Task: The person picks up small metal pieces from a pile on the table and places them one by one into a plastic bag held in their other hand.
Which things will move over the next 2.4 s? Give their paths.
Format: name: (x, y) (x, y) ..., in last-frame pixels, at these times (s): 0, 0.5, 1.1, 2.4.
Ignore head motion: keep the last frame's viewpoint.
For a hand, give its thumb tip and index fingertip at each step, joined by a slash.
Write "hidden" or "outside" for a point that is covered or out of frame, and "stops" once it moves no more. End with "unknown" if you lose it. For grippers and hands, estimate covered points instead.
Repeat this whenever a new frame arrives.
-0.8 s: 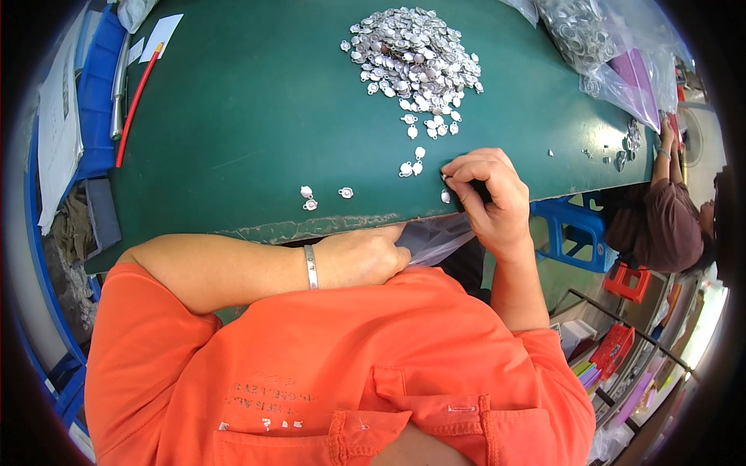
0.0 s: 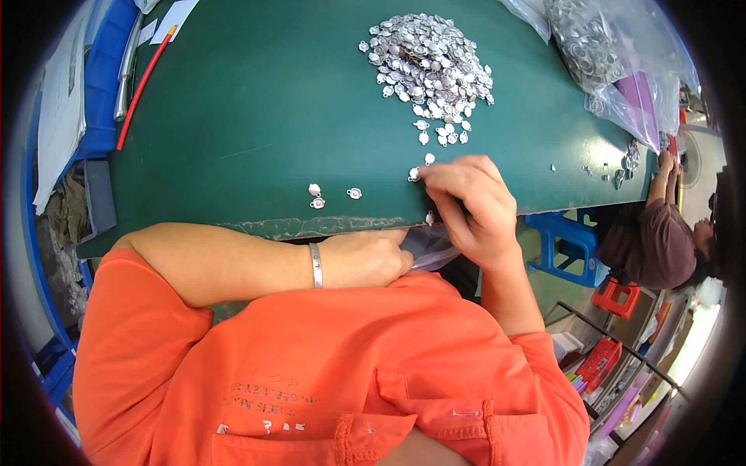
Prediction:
small silver metal piece: (414, 175) (449, 181) hidden hidden
right hand: (433, 188)/(435, 181) (461, 183)/(463, 184) (442, 247)/(432, 242) (460, 173)/(465, 170)

